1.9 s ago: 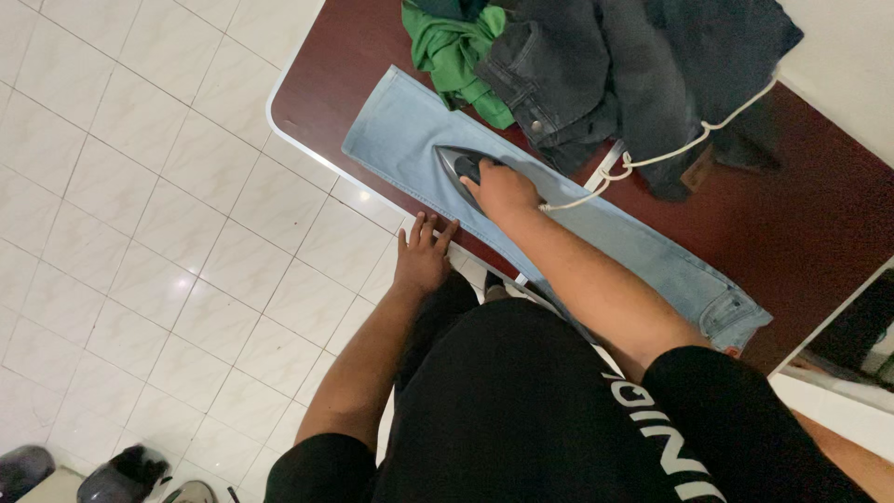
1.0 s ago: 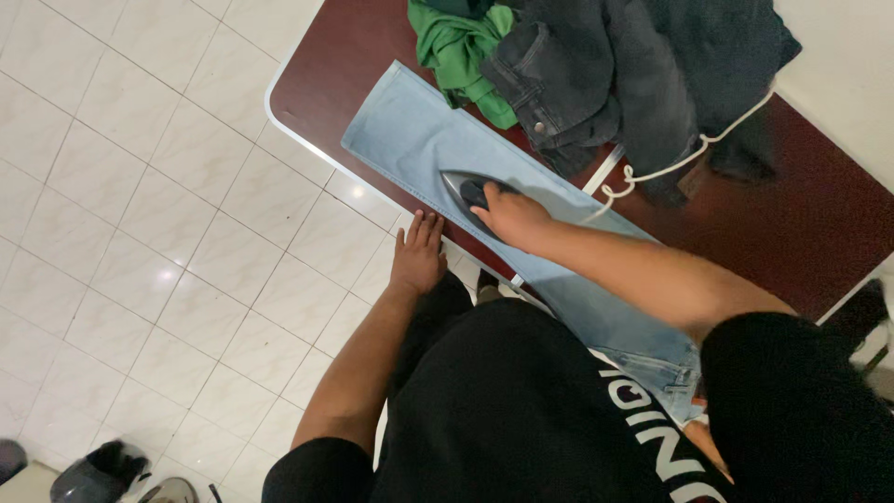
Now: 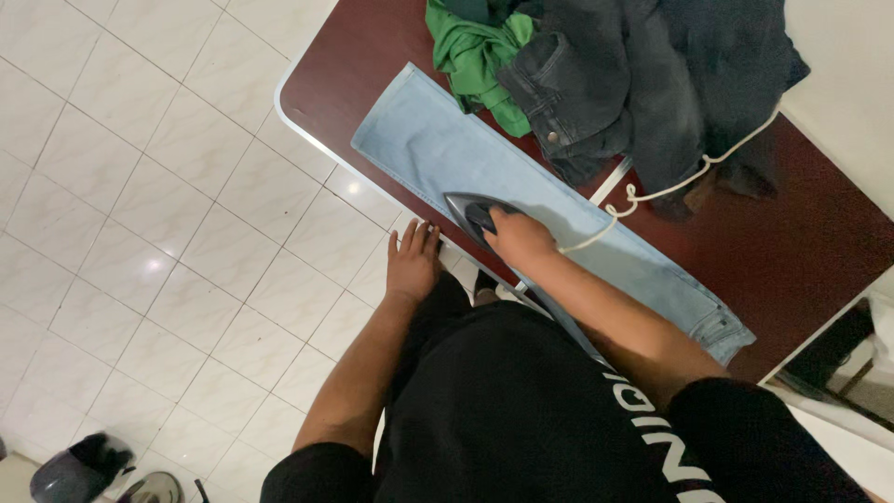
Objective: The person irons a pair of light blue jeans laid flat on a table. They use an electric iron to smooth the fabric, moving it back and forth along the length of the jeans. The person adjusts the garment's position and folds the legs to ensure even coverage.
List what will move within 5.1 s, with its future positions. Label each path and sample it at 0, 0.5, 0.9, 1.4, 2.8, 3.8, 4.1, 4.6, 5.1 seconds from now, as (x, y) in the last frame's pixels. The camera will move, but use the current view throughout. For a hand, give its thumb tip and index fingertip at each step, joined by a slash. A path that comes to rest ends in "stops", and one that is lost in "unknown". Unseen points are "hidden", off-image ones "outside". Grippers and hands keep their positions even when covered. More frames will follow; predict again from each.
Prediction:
dark grey electric iron: (483, 221) (449, 189) (485, 217) (409, 155) (484, 181) (470, 196) (458, 196) (427, 161) (492, 240)
left hand: (435, 260)/(435, 227) (434, 261)/(435, 229) (430, 260)/(432, 229) (426, 258)/(432, 235) (388, 218)/(403, 182) (371, 213)/(378, 168) (375, 214)/(375, 171) (382, 212)/(377, 175) (404, 237)/(412, 194)
right hand: (486, 233)/(497, 219) (454, 201)/(465, 187) (490, 231)/(501, 216) (415, 171)/(425, 155) (488, 193)/(506, 177) (474, 204)/(489, 196) (460, 212)/(476, 196) (426, 178)/(439, 165) (490, 256)/(504, 246)

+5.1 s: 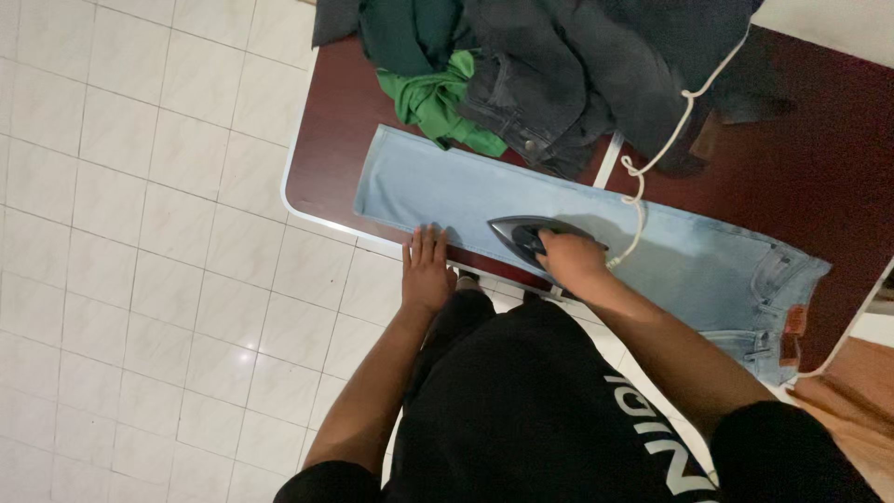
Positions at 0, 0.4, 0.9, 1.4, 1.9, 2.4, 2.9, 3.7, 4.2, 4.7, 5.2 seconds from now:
dark grey electric iron: (532, 240) (542, 231) (656, 255) (593, 236) (610, 254) (556, 213) (574, 246) (561, 243) (542, 228) (512, 212) (524, 206)
left hand: (449, 270)/(440, 229) (493, 283)/(480, 240) (519, 290)/(515, 250) (522, 289)/(517, 252) (521, 288)/(510, 252) (531, 297)/(513, 257) (472, 273)/(482, 224) (472, 275)/(475, 219) (479, 279)/(469, 230) (507, 297)/(509, 258) (507, 287)/(509, 252)
right hand: (537, 257)/(546, 242) (545, 246)/(554, 233) (665, 269)/(675, 255) (593, 250)/(606, 231) (615, 271)/(624, 254) (557, 226)/(573, 204) (584, 266)/(589, 244) (553, 262)/(572, 244) (531, 245)/(553, 231) (499, 226)/(520, 213) (513, 217)/(537, 208)

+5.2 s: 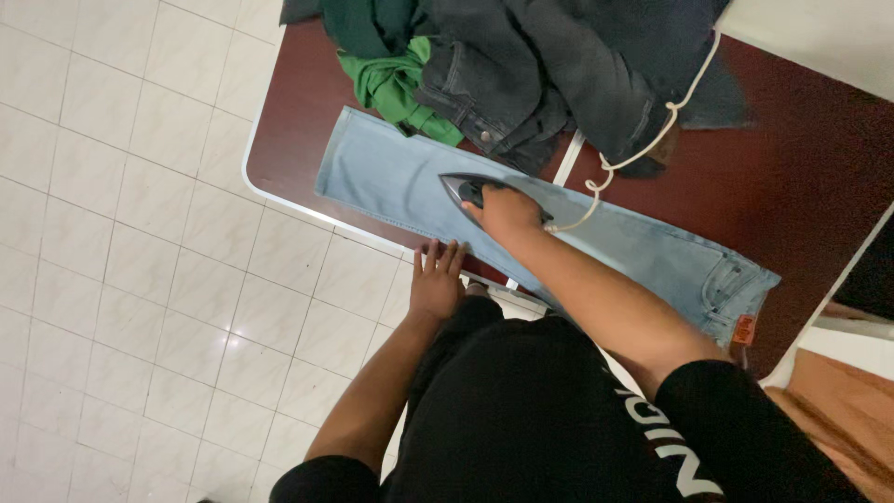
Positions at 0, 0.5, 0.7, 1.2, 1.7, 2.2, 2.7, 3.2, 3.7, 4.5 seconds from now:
dark grey electric iron: (476, 197) (581, 263) (606, 270) (619, 282) (684, 301) (677, 281) (632, 319) (639, 273) (656, 269) (596, 282)
left hand: (458, 278)/(461, 242) (459, 272)/(452, 236) (472, 283)/(458, 243) (552, 329)/(558, 285) (584, 357)/(585, 316) (577, 353)/(585, 314) (565, 349)/(568, 309) (562, 349)/(568, 311) (559, 347)/(567, 310) (538, 330)/(540, 296)
right hand: (465, 206)/(490, 200) (571, 272)/(597, 265) (597, 281)/(621, 272) (610, 289)/(630, 282) (677, 308)/(702, 302) (667, 285)/(693, 282) (624, 333)/(642, 315) (628, 279)/(651, 271) (645, 274)/(671, 266) (586, 291)/(605, 277)

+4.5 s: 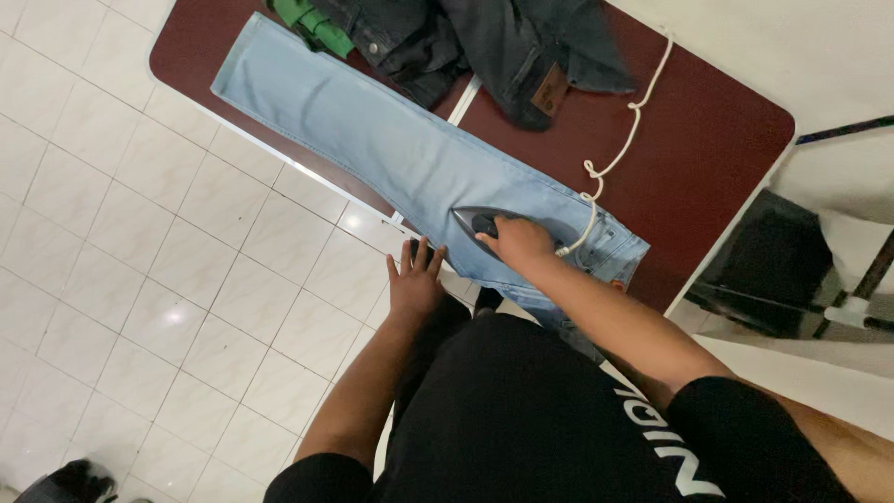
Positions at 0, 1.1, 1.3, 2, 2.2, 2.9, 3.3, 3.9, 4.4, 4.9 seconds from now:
dark grey electric iron: (489, 231) (445, 193) (456, 199) (433, 189) (424, 185) (475, 171) (449, 184) (445, 193) (451, 159) (437, 180)
left hand: (437, 281)/(441, 247) (381, 231)/(389, 190) (380, 231)/(388, 189) (379, 222)/(374, 176) (379, 224)/(377, 177) (368, 222)/(386, 186) (366, 220)/(394, 192) (368, 215)/(392, 191) (372, 226)/(387, 188) (374, 225)/(379, 183)
right hand: (477, 237)/(500, 228) (432, 200)/(459, 194) (447, 208)/(473, 202) (422, 196)/(450, 192) (414, 192)/(443, 187) (463, 168)/(494, 169) (436, 192)/(465, 186) (432, 208)/(457, 196) (440, 160)/(467, 160) (428, 188)/(455, 181)

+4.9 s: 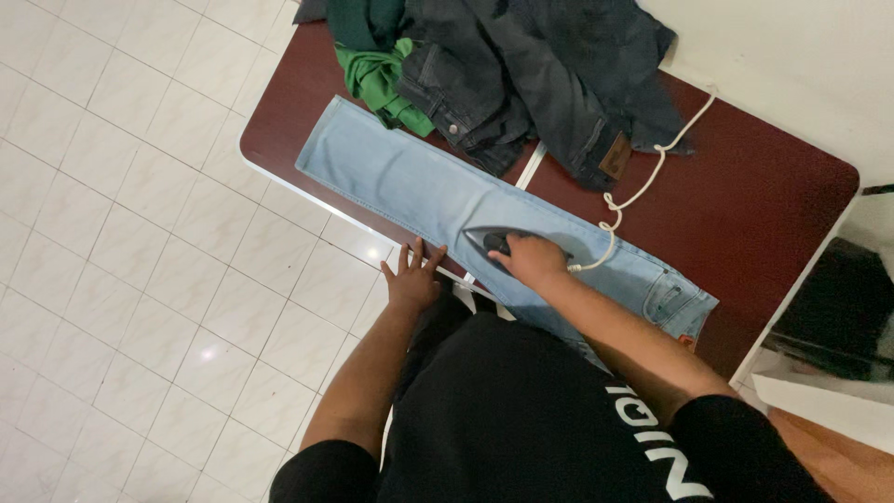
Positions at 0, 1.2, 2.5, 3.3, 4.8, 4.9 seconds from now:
dark grey electric iron: (500, 247) (496, 242) (469, 212) (455, 214) (439, 184) (435, 185)
left hand: (437, 286)/(443, 247) (409, 266)/(414, 223) (413, 267)/(417, 229) (411, 264)/(417, 230) (379, 252)/(383, 218) (376, 250)/(381, 217)
right hand: (492, 255)/(517, 248) (492, 251)/(510, 240) (462, 218)/(483, 213) (450, 225)/(470, 216) (425, 180)/(450, 180) (423, 185)/(448, 182)

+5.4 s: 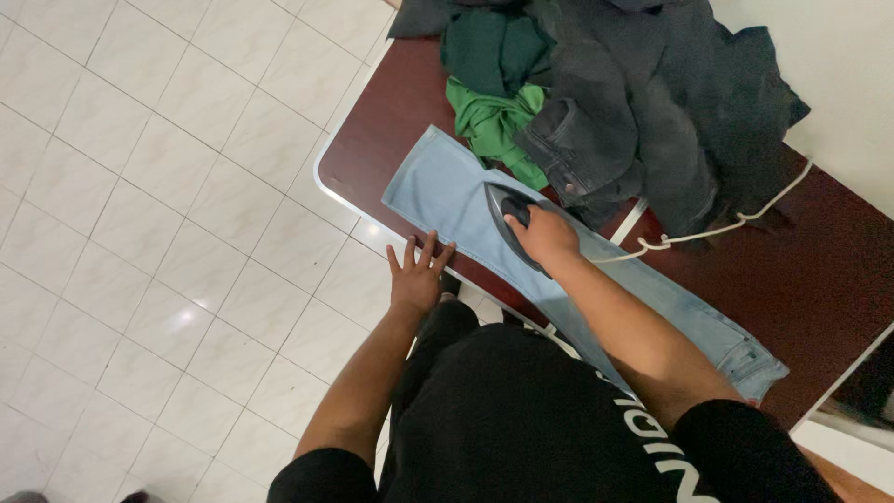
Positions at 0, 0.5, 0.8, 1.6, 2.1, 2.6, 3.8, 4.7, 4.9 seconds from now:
dark grey electric iron: (515, 218) (497, 222) (489, 220) (475, 222) (469, 200) (464, 190) (490, 195) (519, 264) (534, 278)
left hand: (434, 278)/(452, 244) (432, 276)/(449, 242) (431, 276)/(450, 242) (422, 273)/(440, 235) (424, 278)/(440, 236) (428, 276)/(437, 234) (417, 271)/(435, 233) (416, 267)/(424, 231) (424, 263)/(424, 228)
right hand: (506, 219)/(528, 215) (491, 231)/(512, 223) (480, 228)/(502, 213) (467, 233)/(484, 215) (461, 204)/(484, 196) (455, 195)/(479, 185) (482, 194)/(506, 191) (514, 271)/(536, 264) (529, 286)/(549, 281)

